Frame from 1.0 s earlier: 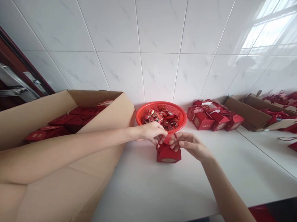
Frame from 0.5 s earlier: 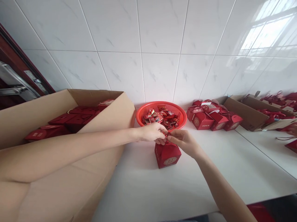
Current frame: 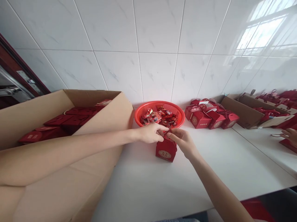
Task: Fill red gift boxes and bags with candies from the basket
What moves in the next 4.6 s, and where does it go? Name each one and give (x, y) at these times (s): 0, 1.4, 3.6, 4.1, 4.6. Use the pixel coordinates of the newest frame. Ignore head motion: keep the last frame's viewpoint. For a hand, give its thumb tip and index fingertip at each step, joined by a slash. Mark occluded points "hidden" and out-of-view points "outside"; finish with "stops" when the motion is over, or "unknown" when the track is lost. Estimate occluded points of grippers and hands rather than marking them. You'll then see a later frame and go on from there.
red gift box with cord handle: (166, 149) (168, 153) (243, 131) (239, 130) (235, 129)
left hand: (163, 141)/(170, 133) (156, 156)/(163, 159) (154, 155)/(156, 156) (153, 155)/(155, 157) (153, 153)/(152, 154)
right hand: (166, 133)/(167, 135) (171, 143)/(166, 142) (248, 110)/(249, 112) unknown

